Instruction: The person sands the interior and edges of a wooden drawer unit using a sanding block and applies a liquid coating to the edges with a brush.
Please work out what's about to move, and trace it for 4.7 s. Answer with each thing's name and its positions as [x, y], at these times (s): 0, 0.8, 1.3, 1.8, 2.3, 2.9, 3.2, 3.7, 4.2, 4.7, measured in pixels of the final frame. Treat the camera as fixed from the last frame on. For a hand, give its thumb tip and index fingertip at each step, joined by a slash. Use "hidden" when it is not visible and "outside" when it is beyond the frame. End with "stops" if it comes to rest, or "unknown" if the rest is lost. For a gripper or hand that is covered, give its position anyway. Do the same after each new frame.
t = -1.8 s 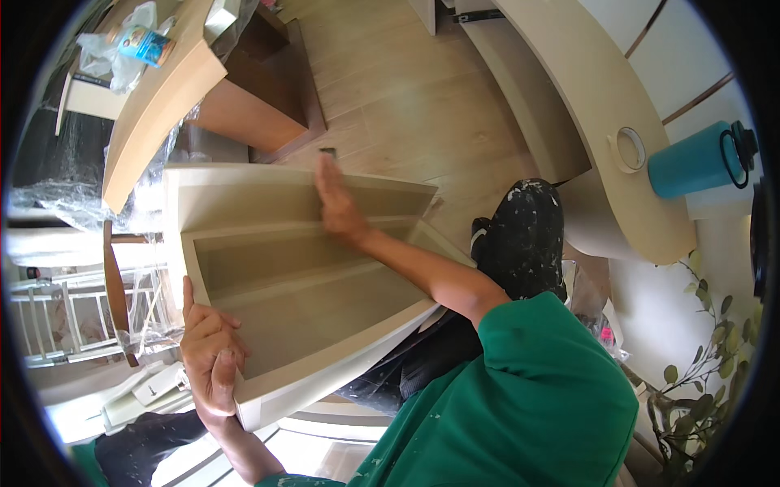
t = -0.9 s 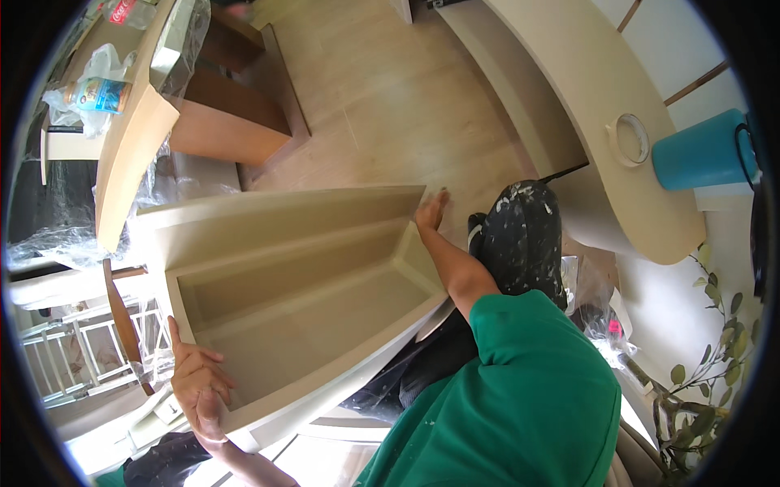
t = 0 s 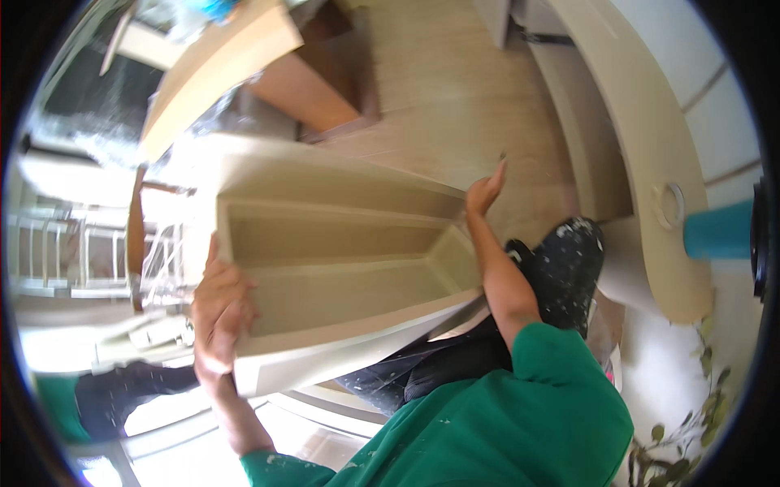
beige wooden drawer: [335, 268] [263, 283] [332, 269] [342, 274] [337, 263] [305, 248] [285, 246] [283, 274] [266, 276] [263, 270]
dark gray sanding block: [500, 166] [292, 311] [273, 294] [257, 304] [251, 289] [279, 293] [321, 288] [449, 87] [318, 79] [305, 93]
left hand: [241, 311]/[244, 319] [264, 325]/[282, 340] [236, 311]/[265, 307] [224, 314]/[221, 266] [214, 300]/[243, 304] [248, 314]/[272, 317] [280, 304]/[297, 318] [338, 308]/[314, 308] [320, 301]/[301, 305] [301, 295]/[290, 303]
right hand: [486, 177]/[503, 160] [297, 169]/[291, 111] [392, 199]/[413, 166] [459, 199]/[473, 194] [444, 184]/[450, 183] [333, 277]/[307, 240] [392, 246]/[313, 246] [456, 90]/[448, 64] [341, 91]/[300, 57] [333, 130]/[315, 91]

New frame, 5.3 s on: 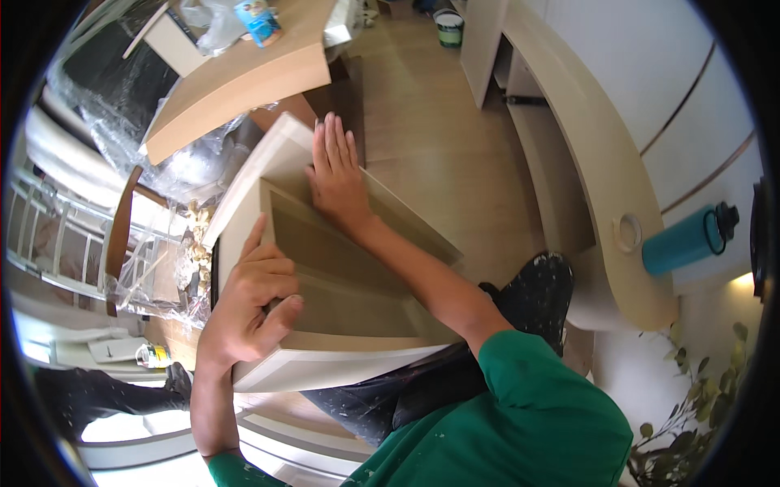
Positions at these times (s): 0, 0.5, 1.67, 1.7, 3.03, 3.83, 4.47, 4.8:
beige wooden drawer: [329, 268] [354, 270] [362, 270] [361, 271] [298, 267] [292, 298] [331, 283] [323, 292]
dark gray sanding block: [321, 131] [367, 184] [457, 246] [455, 246] [294, 299] [307, 294] [273, 308] [259, 310]
left hand: [298, 313]/[279, 308] [284, 303]/[264, 313] [259, 290]/[240, 316] [259, 288]/[240, 316] [261, 289]/[277, 285] [281, 294]/[284, 301] [244, 297]/[258, 295] [228, 300]/[243, 306]
right hand: [321, 177]/[335, 135] [366, 217]/[379, 187] [440, 258]/[458, 243] [444, 260]/[463, 247] [335, 179]/[338, 170] [279, 134]/[282, 141] [388, 210]/[389, 207] [426, 233]/[442, 235]

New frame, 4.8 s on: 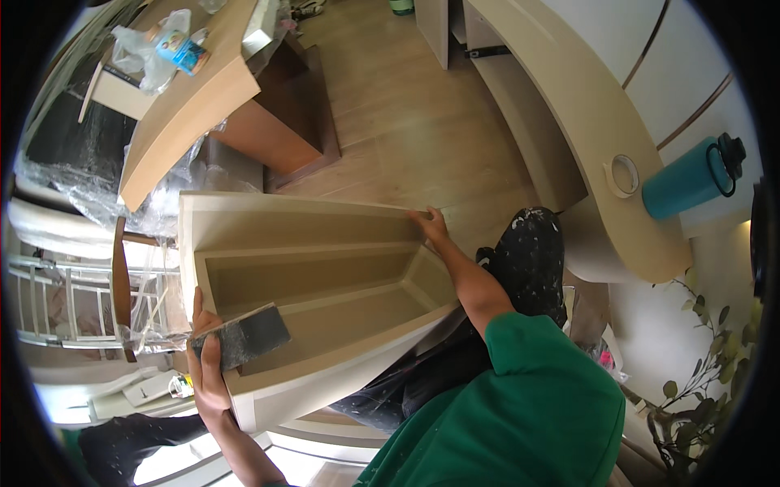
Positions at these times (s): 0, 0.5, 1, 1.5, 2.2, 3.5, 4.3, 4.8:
beige wooden drawer: [311, 298] [311, 296] [288, 281] [273, 322] hidden hidden hidden hidden
dark gray sanding block: [241, 337] [257, 324] [219, 337] [259, 367] [190, 298] stops
thin red-handled paintbrush: hidden hidden hidden [206, 317] [206, 317] [206, 317] [194, 326] [184, 325]
left hand: [209, 336]/[228, 336] [209, 332]/[236, 329] [231, 318]/[246, 318] [276, 355]/[279, 317] [198, 281]/[199, 282] [217, 310]/[218, 301] [214, 313]/[209, 312] [231, 311]/[216, 321]
right hand: [409, 211]/[428, 208] [422, 205]/[436, 211] [345, 205]/[345, 194] [346, 135]/[342, 124] unknown

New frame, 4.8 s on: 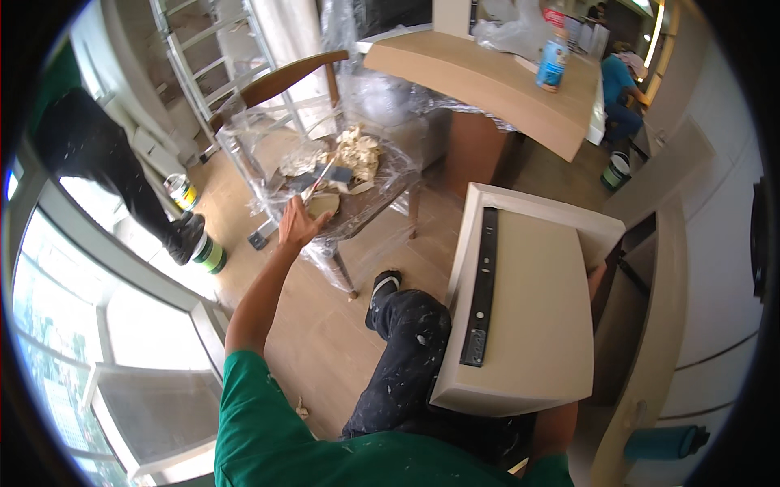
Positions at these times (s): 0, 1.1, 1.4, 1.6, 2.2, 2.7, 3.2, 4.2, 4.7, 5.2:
small tray of beige coating: [322, 206] [482, 142] [618, 257] [613, 278] [614, 285] [624, 294] [629, 271] [624, 276] [623, 264] [625, 255]
thin red-handled paintbrush: [319, 180] [576, 189] [662, 205] [657, 240] [661, 250] [638, 329] [634, 321] [705, 279] [710, 269] [718, 275]
left hand: [325, 213]/[301, 203] [451, 180]/[445, 119] [600, 281]/[605, 225] [590, 298]/[595, 248] [589, 309]/[602, 257] [599, 317]/[619, 264] [618, 312]/[633, 231] [607, 307]/[628, 250] [611, 295]/[623, 240] [612, 283]/[619, 229]

